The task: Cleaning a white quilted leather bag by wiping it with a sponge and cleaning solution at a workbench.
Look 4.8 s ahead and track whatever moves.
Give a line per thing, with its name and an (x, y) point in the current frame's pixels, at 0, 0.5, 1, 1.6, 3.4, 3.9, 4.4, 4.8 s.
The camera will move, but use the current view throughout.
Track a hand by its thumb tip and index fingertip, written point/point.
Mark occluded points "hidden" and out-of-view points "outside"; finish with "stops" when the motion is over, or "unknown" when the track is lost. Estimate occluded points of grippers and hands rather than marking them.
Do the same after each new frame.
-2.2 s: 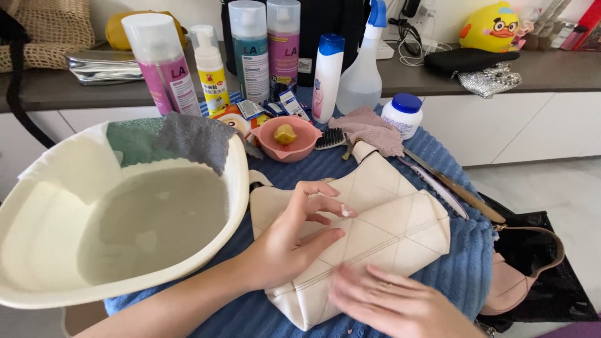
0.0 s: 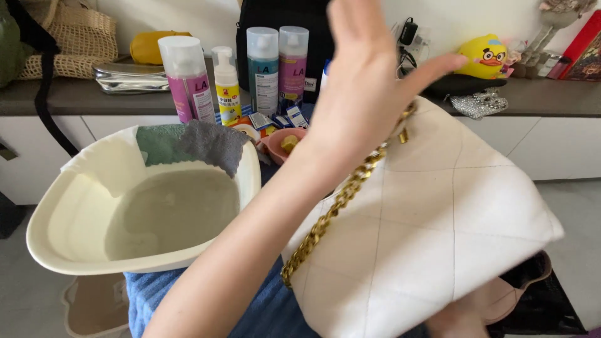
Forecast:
white quilted leather bag with gold chain: (423, 225) (419, 238) (397, 249) (370, 255) (357, 258) (356, 265) (365, 274) (372, 278)
left hand: (461, 57)/outside (448, 135)/(429, 82) (399, 183)/(369, 161) (334, 299)/(357, 239) unknown
right hand: (584, 327)/(511, 251) (468, 242)/(464, 208) (449, 245)/(433, 214) (453, 268)/(460, 255) (345, 325)/(317, 284) outside/(324, 328) outside/(317, 327) outside/(332, 324)

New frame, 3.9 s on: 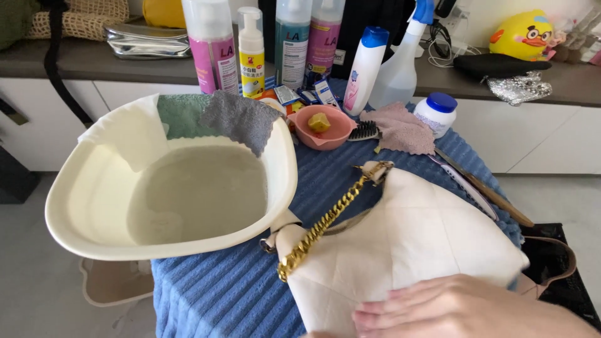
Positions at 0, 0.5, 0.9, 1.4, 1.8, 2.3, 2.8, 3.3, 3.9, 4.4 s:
white quilted leather bag with gold chain: (399, 263) (403, 270) (409, 274) (407, 280) (404, 284) (400, 284) (400, 289) (400, 295) (392, 289) (396, 279)
right hand: outside/(361, 328) outside/(349, 324) outside/(364, 320) outside/(364, 285) outside/(304, 291) outside/(300, 293) outside/(301, 322) outside/(285, 289) outside/(358, 292) outside/(331, 300)

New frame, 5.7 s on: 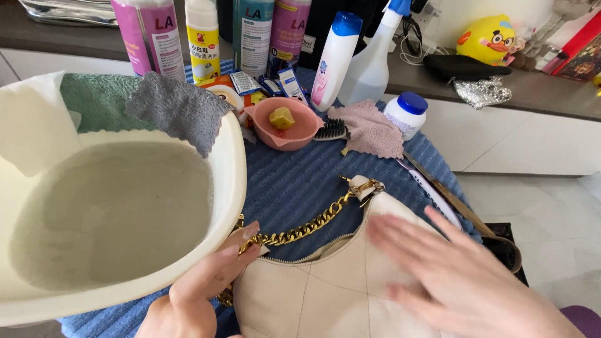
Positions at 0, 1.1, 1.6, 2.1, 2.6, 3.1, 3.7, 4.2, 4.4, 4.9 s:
white quilted leather bag with gold chain: (352, 291) (368, 308) (394, 290) (401, 222) (395, 257) (374, 267) (368, 262) (370, 262) (365, 269) (366, 268)
left hand: (249, 250)/(253, 226) (259, 336)/(239, 246) outside/(261, 311) outside (262, 333)/(298, 272) outside/(331, 251) (340, 271)/(335, 215) (339, 266)/(330, 219) (336, 266)/(329, 217) (358, 317)/(366, 264)
right hand: (380, 297)/(363, 234) outside/(288, 330) outside/(379, 283) (378, 196)/(376, 158) (347, 301)/(333, 252) outside/(269, 309) (379, 299)/(386, 250) (389, 335)/(372, 287) (399, 324)/(427, 256) outside/(401, 306)

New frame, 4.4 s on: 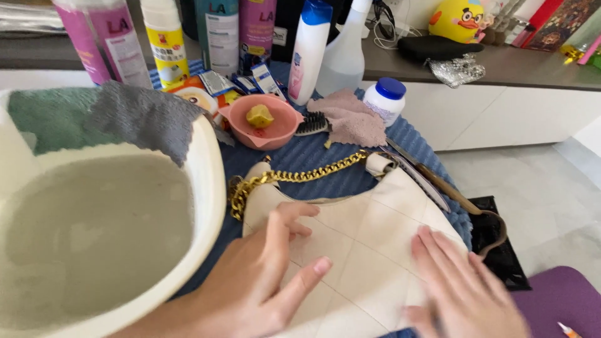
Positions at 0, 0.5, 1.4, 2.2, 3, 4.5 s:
white quilted leather bag with gold chain: (352, 261) (352, 262) (337, 257) (345, 253) (344, 255) (332, 255)
left hand: (320, 264)/(309, 213) (346, 314)/(350, 259) (373, 317)/(398, 291) (385, 259)/(366, 226) (387, 264)/(368, 225) (395, 267)/(374, 216)
right hand: (391, 310)/(412, 241) (426, 324)/(390, 294) (474, 282)/(432, 259) (350, 305)/(348, 271) (381, 330)/(369, 289) (358, 265)/(372, 199)

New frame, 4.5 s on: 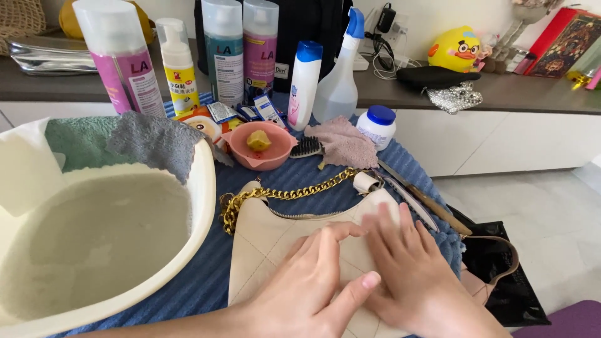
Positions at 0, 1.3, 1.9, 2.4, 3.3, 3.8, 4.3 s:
white quilted leather bag with gold chain: (324, 272) (332, 277) (344, 277) (333, 279) (331, 284) (336, 287) (322, 285)
left hand: (371, 279)/(359, 234) (369, 277)/(362, 238) (368, 279)/(361, 240) outside/(281, 297) (267, 289)/(268, 272) (231, 326)/(231, 270) outside/(212, 275)
right hand: (355, 287)/(365, 220) (370, 306)/(369, 248) outside/(338, 320) (404, 270)/(405, 215) (361, 280)/(343, 238) outside/(251, 258) outside

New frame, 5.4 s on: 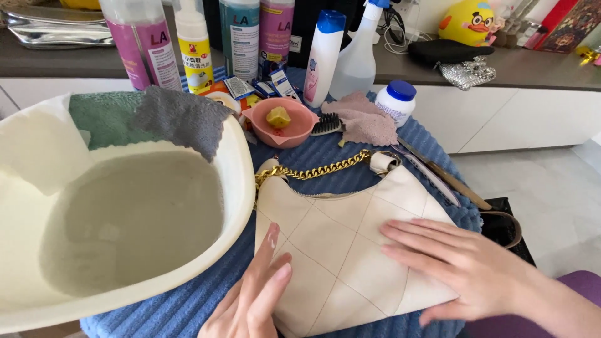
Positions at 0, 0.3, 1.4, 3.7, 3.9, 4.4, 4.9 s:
white quilted leather bag with gold chain: (357, 255) (366, 244) (348, 274) (383, 273) (381, 272) (437, 217) (405, 234)
left hand: (260, 291)/(283, 256) (317, 301)/(305, 252) (307, 307)/(315, 296) (311, 311)/(305, 237) (301, 304)/(302, 243) (306, 177)/(229, 60) (296, 71)/(278, 42)
right hand: (411, 326)/(381, 246) (446, 247)/(432, 235) (375, 289)/(369, 249) (452, 322)/(432, 320) (447, 317)/(435, 324) unknown

